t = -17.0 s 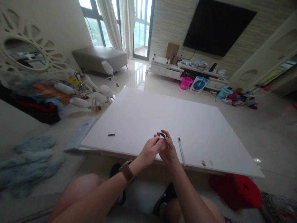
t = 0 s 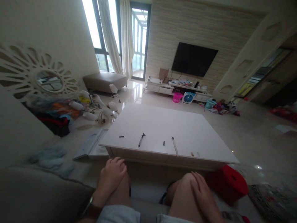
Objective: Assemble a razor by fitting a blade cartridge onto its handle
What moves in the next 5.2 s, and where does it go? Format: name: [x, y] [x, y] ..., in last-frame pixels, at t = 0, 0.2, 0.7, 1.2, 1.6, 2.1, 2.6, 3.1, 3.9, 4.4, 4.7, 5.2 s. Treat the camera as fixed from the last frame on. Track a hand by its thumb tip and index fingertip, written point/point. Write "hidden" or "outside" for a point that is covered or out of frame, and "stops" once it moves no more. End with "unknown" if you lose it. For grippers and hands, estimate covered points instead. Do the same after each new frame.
razor handle: [141, 140] [141, 140] [141, 140] [142, 136] [142, 136] [148, 140] [149, 140] [153, 137] stops
small dark razor head connector: [144, 134] [144, 134] [144, 134] [144, 134] [144, 135] [150, 139] [151, 140] [156, 136] stops
right hand: [193, 181]/[191, 174] [193, 191]/[195, 179] [166, 162]/[166, 165] [147, 157]/[143, 157] [148, 158]/[145, 159] [151, 156]/[149, 156] [156, 145]/[152, 144] [157, 136]/[157, 136] stops

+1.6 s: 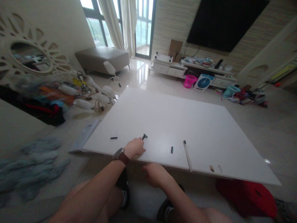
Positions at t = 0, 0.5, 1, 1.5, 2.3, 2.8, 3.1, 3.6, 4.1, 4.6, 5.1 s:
razor handle: [142, 139] [150, 145] [151, 146] [157, 144] [157, 144] [157, 143] [157, 143] [158, 143] [158, 143] [158, 142] [153, 140]
small dark razor head connector: [145, 136] [153, 143] [155, 145] [162, 142] [163, 143] [164, 143] [164, 142] [164, 142] [164, 142] [164, 141] [167, 141]
left hand: [144, 150]/[142, 148] [145, 148]/[147, 147] [148, 148]/[150, 150] [154, 147]/[160, 141] [161, 144]/[161, 147] [161, 144]/[161, 148] [162, 143]/[162, 147] [161, 143]/[161, 147] [161, 143]/[160, 148] [162, 142]/[159, 149] [156, 140]/[155, 144]
right hand: [148, 176]/[144, 174] [153, 172]/[150, 170] [160, 157]/[156, 153] [164, 144]/[163, 144] [163, 145]/[163, 144] [164, 145]/[164, 145] [165, 145]/[164, 143] [165, 145]/[164, 143] [165, 145]/[164, 143] [165, 144]/[164, 142] [166, 143]/[165, 140]

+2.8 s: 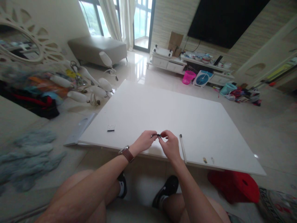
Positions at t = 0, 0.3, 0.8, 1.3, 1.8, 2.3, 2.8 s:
razor handle: [154, 136] [154, 136] [154, 136] [154, 136] [155, 135] [150, 133] [137, 129]
left hand: [157, 136]/[157, 140] [158, 135]/[158, 139] [158, 136]/[158, 140] [158, 135]/[157, 141] [159, 135]/[156, 141] [153, 133]/[152, 137] [137, 130]/[138, 131]

